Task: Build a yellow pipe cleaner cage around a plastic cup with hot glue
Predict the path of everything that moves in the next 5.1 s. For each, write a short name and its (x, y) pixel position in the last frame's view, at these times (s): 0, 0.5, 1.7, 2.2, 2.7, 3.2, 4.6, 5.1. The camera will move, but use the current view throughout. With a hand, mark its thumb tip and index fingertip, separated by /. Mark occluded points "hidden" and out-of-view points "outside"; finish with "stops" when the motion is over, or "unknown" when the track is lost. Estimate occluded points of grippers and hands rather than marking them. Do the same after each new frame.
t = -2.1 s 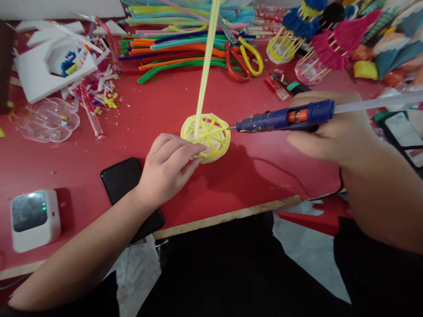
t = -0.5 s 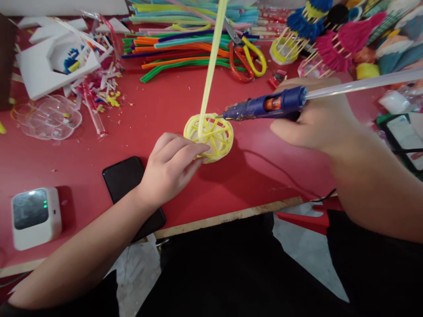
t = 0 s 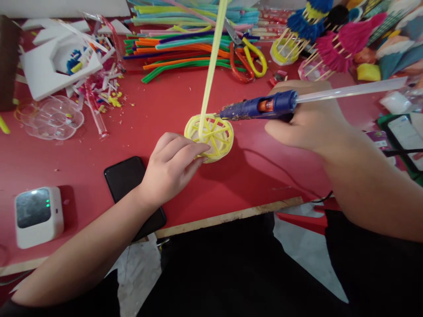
yellow pipe cleaner strand: (212, 66) (212, 66) (285, 112) (225, 155) (226, 155) (239, 141) (217, 159) (227, 150)
right hand: (270, 123)/(287, 117) (268, 126)/(279, 119) (249, 166)/(235, 169) (233, 157)/(226, 162) (235, 151)/(227, 160) (234, 143)/(223, 156) (224, 163)/(215, 166) (239, 149)/(225, 156)

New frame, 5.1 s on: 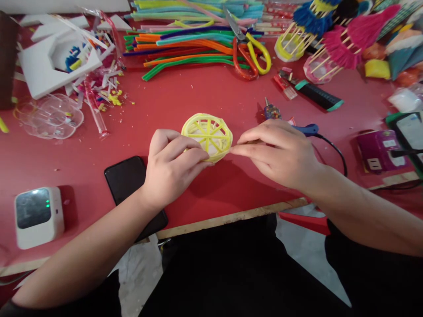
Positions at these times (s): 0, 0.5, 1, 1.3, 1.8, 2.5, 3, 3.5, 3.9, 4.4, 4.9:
yellow pipe cleaner cage on plastic cup: (208, 137) (208, 137) (209, 137) (216, 144) (220, 149) (213, 139) (219, 143) (217, 143) (219, 143) (217, 140) (220, 144)
yellow pipe cleaner strand: (231, 150) (230, 145) (231, 150) (235, 160) (240, 160) (229, 161) (231, 162) (230, 161) (227, 165) (225, 161) (238, 155)
left hand: (209, 158)/(207, 159) (209, 160)/(208, 159) (208, 161)/(206, 158) (211, 167)/(210, 164) (221, 183)/(215, 165) (212, 162)/(209, 157) (213, 164)/(212, 161) (214, 167)/(216, 161) (210, 162)/(214, 163) (208, 159)/(212, 163) (205, 160)/(212, 163)
right hand: (242, 149)/(228, 156) (242, 145)/(226, 154) (237, 148)/(236, 149) (247, 151)/(240, 163) (241, 156)/(238, 166) (240, 156)/(235, 165) (237, 155)/(238, 164) (234, 154)/(234, 165) (231, 156)/(231, 167) (234, 152)/(224, 159) (252, 153)/(238, 164)

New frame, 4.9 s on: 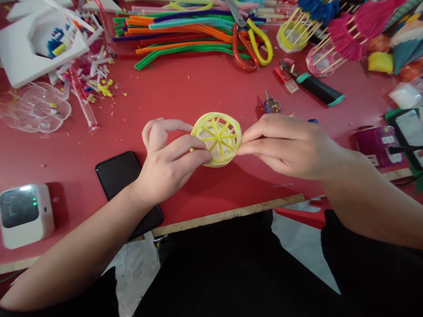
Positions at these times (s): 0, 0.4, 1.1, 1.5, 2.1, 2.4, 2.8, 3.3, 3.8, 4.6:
yellow pipe cleaner cage on plastic cup: (217, 139) (218, 140) (215, 140) (215, 140) (215, 140) (215, 139) (216, 136) (214, 133) (213, 132) (205, 130)
yellow pipe cleaner strand: (235, 151) (234, 154) (222, 163) (230, 156) (230, 160) (229, 158) (224, 158) (220, 156) (220, 156) (205, 153)
left hand: (201, 156)/(209, 160) (199, 155)/(210, 159) (210, 165)/(214, 163) (210, 163)/(213, 161) (208, 160)/(213, 163) (209, 163)/(215, 161) (207, 157)/(211, 159) stops
right hand: (250, 149)/(236, 160) (248, 151)/(236, 160) (236, 160)/(224, 166) (242, 152)/(235, 158) (240, 158)/(235, 165) (238, 159)/(231, 164) (232, 161)/(224, 166) (228, 159)/(217, 164) (225, 156)/(223, 159) (213, 152)/(209, 158)

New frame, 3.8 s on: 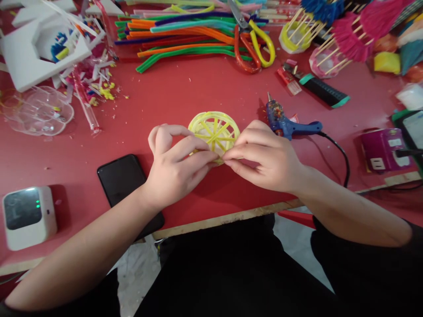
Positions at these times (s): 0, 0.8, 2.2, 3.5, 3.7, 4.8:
yellow pipe cleaner cage on plastic cup: (214, 136) (207, 134) (221, 123) (211, 127) (209, 120) (200, 118)
yellow pipe cleaner strand: (221, 159) (206, 156) (210, 152) (214, 153) (205, 151) hidden
left hand: (210, 159)/(215, 158) (211, 161)/(206, 160) (206, 149)/(206, 154) (206, 144)/(203, 152) (200, 137)/(198, 145) (179, 128)/(179, 137)
right hand: (226, 159)/(224, 162) (214, 156)/(211, 162) (210, 154)/(216, 153) (206, 159)/(220, 149) (248, 135)/(247, 105) (229, 126)/(232, 119)

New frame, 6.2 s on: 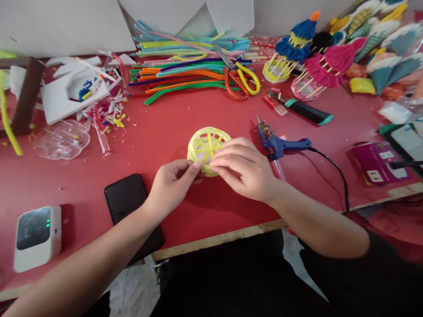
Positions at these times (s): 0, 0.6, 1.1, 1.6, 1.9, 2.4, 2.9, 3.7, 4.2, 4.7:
yellow pipe cleaner cage on plastic cup: (208, 151) (207, 156) (207, 157) (207, 157) (206, 158) (203, 159) (204, 158) (204, 167) (204, 166) (197, 167)
yellow pipe cleaner strand: hidden hidden (222, 173) (223, 174) (223, 175) (219, 177) (216, 173) hidden hidden (188, 157)
red and yellow handled scissors: (239, 74) (239, 74) (239, 74) (239, 74) (239, 74) (239, 74) (239, 74) (239, 74) (235, 73) (280, 104)
left hand: (207, 160)/(204, 173) (206, 180)/(208, 177) (201, 176)/(208, 177) (202, 174)/(206, 177) (201, 174)/(205, 179) (203, 184)/(204, 177) (204, 180)/(202, 176) (215, 194)/(207, 174) (206, 178)/(206, 182) (200, 167)/(199, 165)
right hand: (214, 168)/(211, 171) (216, 174)/(215, 179) (215, 179)/(215, 180) (215, 179)/(218, 182) (214, 179)/(218, 182) (219, 177)/(220, 181) (215, 175)/(215, 176) (300, 108)/(298, 109) (237, 94)/(240, 90) (266, 116)/(296, 117)

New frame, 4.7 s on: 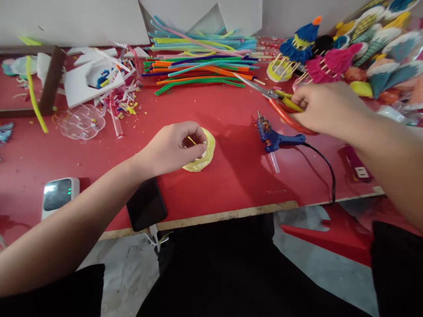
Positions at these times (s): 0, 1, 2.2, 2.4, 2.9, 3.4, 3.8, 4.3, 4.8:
yellow pipe cleaner cage on plastic cup: (200, 151) (201, 149) (193, 147) (193, 147) (193, 147) (193, 149) (203, 120) (201, 144) (203, 171)
yellow pipe cleaner strand: (192, 141) (202, 152) (186, 113) (176, 108) (183, 104) (142, 103) hidden hidden hidden
red and yellow handled scissors: (276, 99) (260, 171) (253, 103) (232, 84) (229, 85) (224, 87) stops
left hand: (203, 150)/(201, 149) (202, 150)/(200, 148) (178, 114)/(174, 114) (168, 112)/(165, 112) (179, 107)/(177, 107) (148, 103)/(138, 101) (180, 118)/(181, 116) (191, 141)/(188, 130) (200, 144)/(200, 155)
right hand: (264, 111)/(292, 113) (254, 183)/(271, 171) (249, 118)/(268, 112) (238, 98)/(239, 90) (182, 112)/(184, 105) (188, 132)/(189, 127) (212, 117)/(215, 126) (213, 140)/(216, 130) (205, 151)/(210, 150)

